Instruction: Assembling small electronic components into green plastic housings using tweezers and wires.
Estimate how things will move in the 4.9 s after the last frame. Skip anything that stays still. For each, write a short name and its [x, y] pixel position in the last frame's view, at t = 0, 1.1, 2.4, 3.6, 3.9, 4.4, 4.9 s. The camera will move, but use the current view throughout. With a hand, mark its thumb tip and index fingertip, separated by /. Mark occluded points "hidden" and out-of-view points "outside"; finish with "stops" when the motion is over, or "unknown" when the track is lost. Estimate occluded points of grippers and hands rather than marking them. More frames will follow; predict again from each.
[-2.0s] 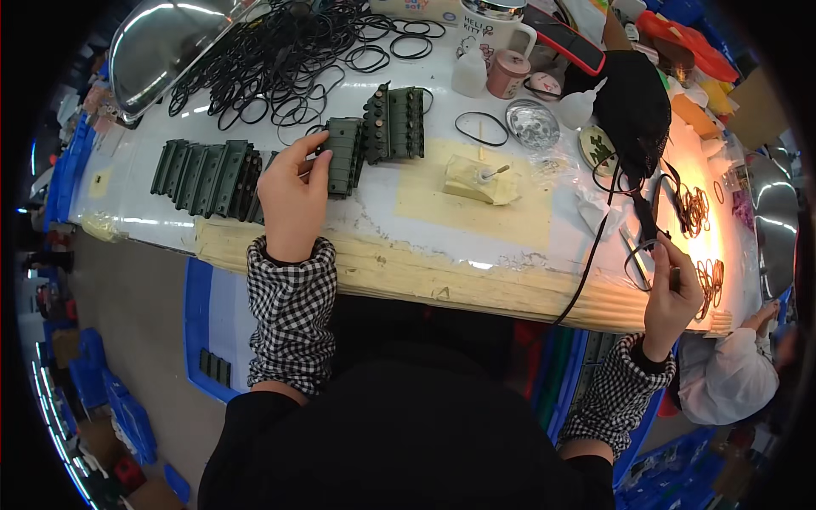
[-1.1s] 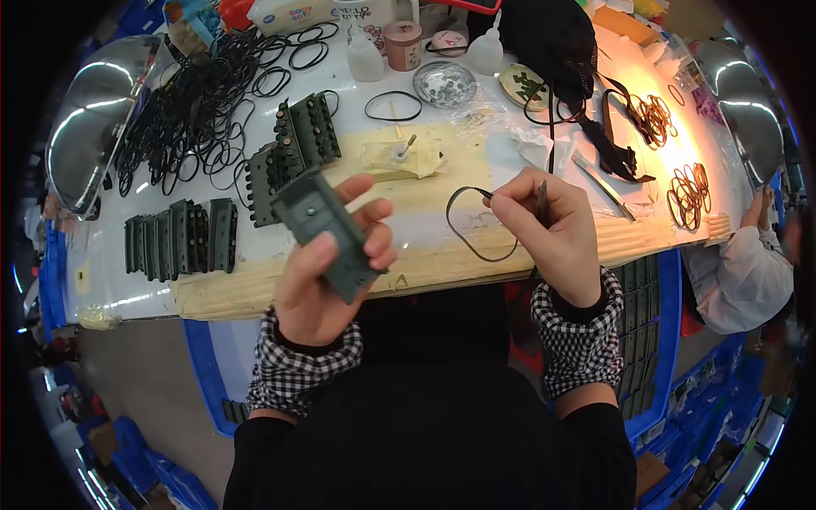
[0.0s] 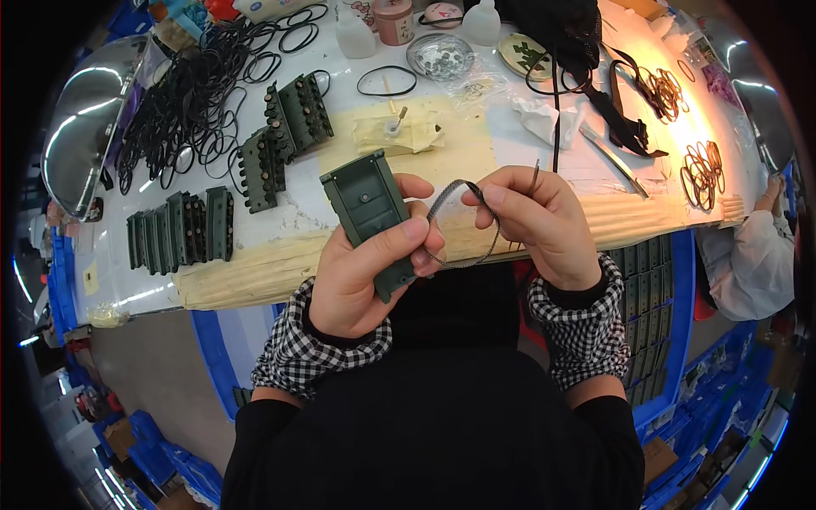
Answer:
green plastic toy tank chassis: [372, 219] [370, 226] [386, 241] [444, 233] [439, 231] [438, 232] [435, 239]
black rubber track loop: [462, 223] [451, 242] [476, 275] [472, 233] [468, 228] [451, 236] [422, 224]
metal tweezers: [530, 194] [519, 240] [562, 258] [539, 222] [520, 215] [503, 215] [488, 227]
left hand: [413, 221]/[424, 184] [399, 214]/[414, 183] [430, 250]/[433, 221] [433, 209]/[464, 198] [438, 214]/[456, 193] [439, 217]/[454, 199] [421, 196]/[445, 210]
right hand: [490, 190]/[476, 204] [470, 233]/[451, 222] [518, 268]/[507, 247] [483, 199]/[486, 192] [476, 206]/[480, 205] [471, 218]/[481, 211] [458, 229]/[470, 224]

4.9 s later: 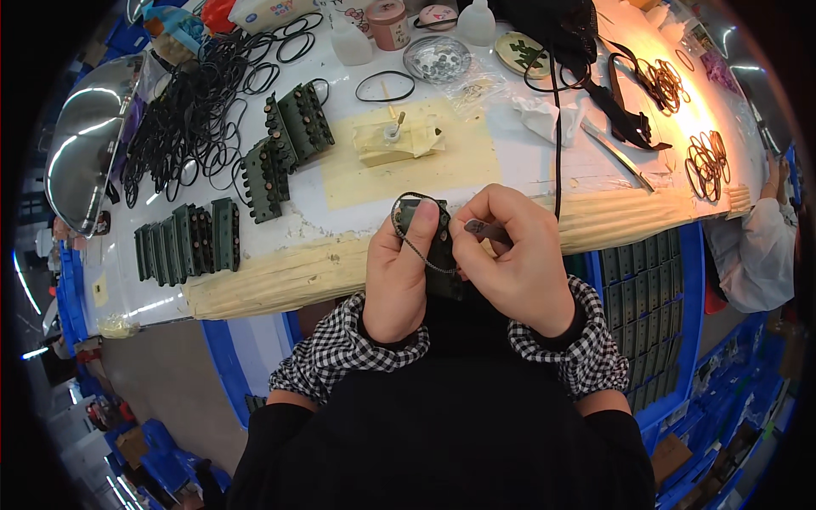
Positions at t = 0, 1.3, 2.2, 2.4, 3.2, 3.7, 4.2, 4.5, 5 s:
green plastic toy tank chassis: [435, 246] [413, 233] [428, 243] [427, 241] [422, 237] [411, 240] [412, 247] [416, 249] [406, 234]
metal tweezers: [487, 232] [451, 266] [490, 251] [493, 257] [475, 267] [460, 278] [468, 283] [474, 276] [494, 256]
left hand: [418, 204]/[443, 217] [382, 202]/[421, 203] [395, 205]/[434, 206] [393, 202]/[434, 208] [391, 218]/[422, 201] [378, 228]/[408, 208] [376, 228]/[410, 211] [379, 226]/[414, 211] [413, 230]/[416, 194]
right hand: [457, 235]/[469, 230] [448, 241]/[425, 203] [454, 236]/[437, 204] [454, 236]/[439, 205] [455, 236]/[440, 202] [448, 238]/[430, 206] [451, 247]/[429, 216] [447, 244]/[430, 210] [452, 232]/[436, 205]

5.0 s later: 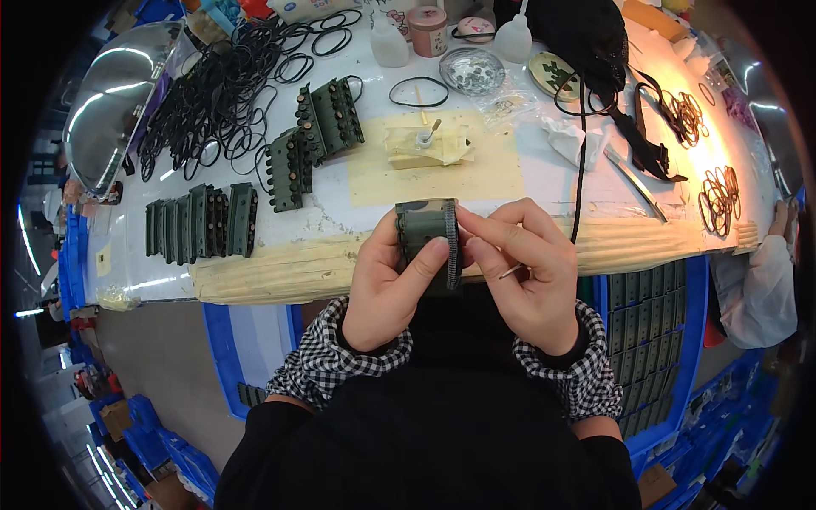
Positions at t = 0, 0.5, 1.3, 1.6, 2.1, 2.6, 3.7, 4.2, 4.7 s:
green plastic toy tank chassis: [428, 240] [430, 234] [436, 235] [437, 232] [423, 242] [413, 244] [411, 253] [400, 250] [404, 249]
black rubber track loop: [453, 245] [455, 245] [462, 235] [461, 234] [447, 237] [427, 247] [417, 257] [402, 257] [408, 256]
metal tweezers: [514, 270] [507, 273] [511, 259] [513, 254] [480, 279] [438, 314] [423, 331] [433, 332] [448, 347]
left hand: [436, 236]/[442, 201] [447, 241]/[443, 211] [450, 238]/[447, 208] [453, 240]/[445, 212] [419, 236]/[446, 214] [406, 227]/[441, 239] [398, 226]/[432, 248] [364, 211]/[402, 230] [371, 209]/[412, 222]
right hand: [475, 242]/[463, 215] [458, 260]/[476, 268] [475, 229]/[471, 245] [464, 237]/[478, 254] [447, 249]/[465, 260] [417, 272]/[441, 279] [406, 288]/[438, 296] [409, 324]/[434, 308] [413, 319]/[438, 303]

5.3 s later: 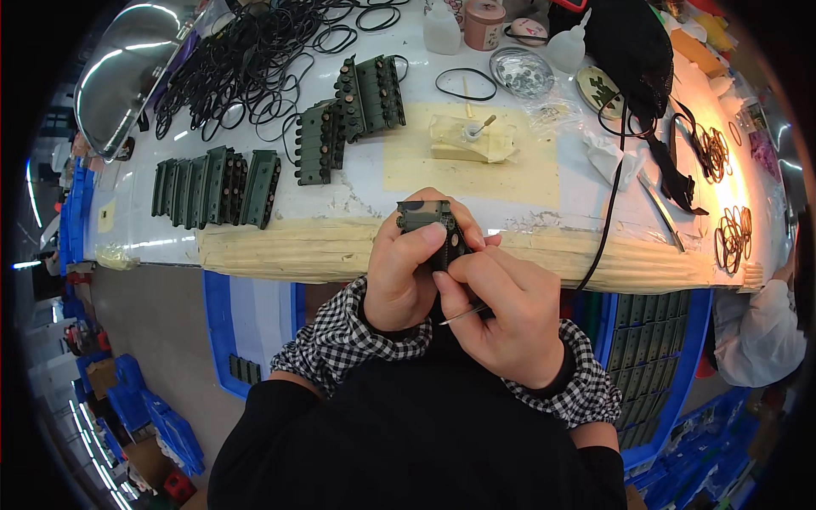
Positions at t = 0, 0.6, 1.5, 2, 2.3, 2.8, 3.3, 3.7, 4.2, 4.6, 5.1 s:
green plastic toy tank chassis: [433, 235] [424, 230] [428, 236] [429, 237] [435, 239] [437, 237] [441, 233] [445, 223] [433, 218] [430, 221] [433, 228]
black rubber track loop: [449, 242] [430, 235] [435, 236] [433, 240] [444, 238] [453, 238] [457, 233] [456, 223] [454, 216] [444, 219] [442, 227]
metal tweezers: [465, 312] [472, 320] [489, 314] [507, 334] [522, 331] [508, 324] [509, 337] [537, 333] [535, 286] [529, 307] [507, 334]
left hand: [428, 224]/[459, 226] [391, 194]/[426, 205] [399, 205]/[430, 211] [392, 194]/[428, 205] [405, 190]/[439, 203] [418, 186]/[445, 193] [418, 179]/[447, 187] [407, 164]/[438, 169] [406, 178]/[444, 184] [396, 173]/[432, 177] [394, 172]/[429, 177]
right hand: [446, 275]/[458, 278] [439, 307]/[462, 291] [472, 267]/[477, 266] [472, 297]/[474, 281] [477, 299]/[477, 285] [482, 299]/[489, 286] [489, 294]/[496, 286] [483, 294]/[490, 284] [483, 273]/[493, 265] [475, 286]/[488, 262] [468, 294]/[484, 260]

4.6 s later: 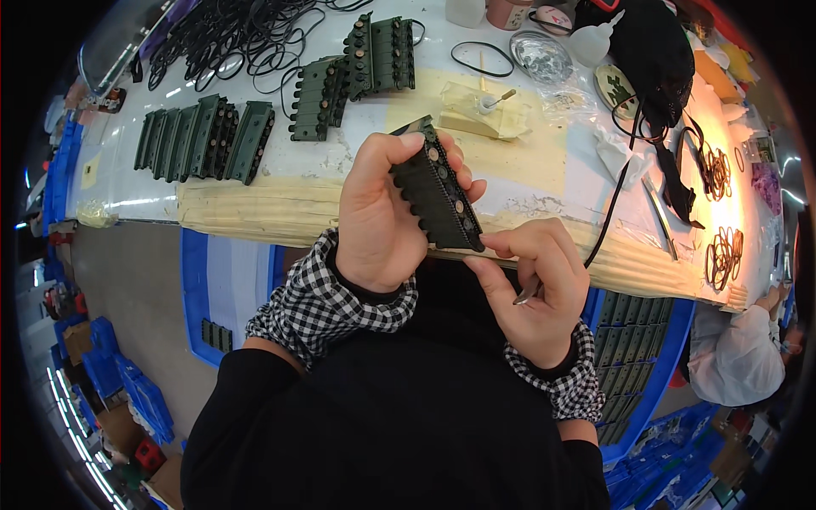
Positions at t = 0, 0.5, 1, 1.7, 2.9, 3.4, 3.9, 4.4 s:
green plastic toy tank chassis: [436, 187] [436, 196] [439, 207] [445, 208] [443, 226] [432, 216] [439, 225] [441, 225]
black rubber track loop: [450, 187] [446, 197] [465, 211] [480, 206] [451, 229] [437, 218] [445, 226] [447, 225]
metal tweezers: [528, 291] [503, 317] [550, 268] [550, 251] [587, 198] [538, 121] [561, 190] [569, 186]
needle glue applicator with wooden handle: [504, 97] [504, 97] [504, 97] [504, 97] [504, 97] [502, 97] [486, 149] [491, 147]
left hand: [405, 132]/[443, 142] [402, 132]/[438, 142] [451, 193]/[466, 187] [470, 220]/[464, 198] [423, 174]/[462, 190] [411, 160]/[445, 172] [418, 166]/[462, 185] [421, 168]/[461, 189]
right hand: [473, 263]/[490, 239] [464, 271]/[487, 236] [496, 230]/[505, 213] [486, 218]/[491, 215] [549, 149]/[549, 135] [508, 102]/[513, 96] [515, 133]/[505, 138] [526, 123]/[511, 127]

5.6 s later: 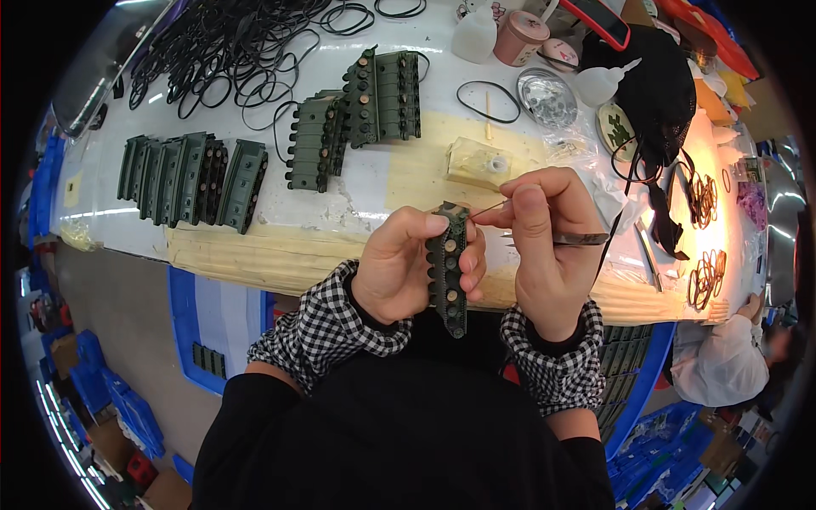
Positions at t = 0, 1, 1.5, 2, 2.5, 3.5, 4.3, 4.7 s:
green plastic toy tank chassis: [447, 265] [433, 234] [441, 236] [441, 234] [441, 223] [458, 265] [455, 275] [445, 272]
black rubber track loop: [453, 268] [460, 229] [468, 233] [468, 231] [464, 215] [481, 254] [475, 265] [466, 259]
metal tweezers: [565, 238] [581, 256] [560, 273] [594, 239] [573, 241] [565, 271] [556, 283] [554, 284]
needle glue applicator with wooden handle: [500, 204] [515, 208] [502, 226] [524, 186] [506, 154] stops
left hand: [427, 213]/[466, 235] [452, 248]/[440, 221] [460, 255]/[447, 225] [459, 250]/[446, 220] [443, 238]/[446, 199] [453, 283]/[464, 247] [444, 288]/[459, 256] [440, 281]/[459, 247]
right hand: [525, 187]/[513, 187] [530, 194]/[530, 193] [516, 212]/[510, 210] [544, 175]/[549, 179] [510, 193]/[520, 175] [488, 254]/[492, 250] [481, 267]/[485, 266] [475, 266]/[479, 262]

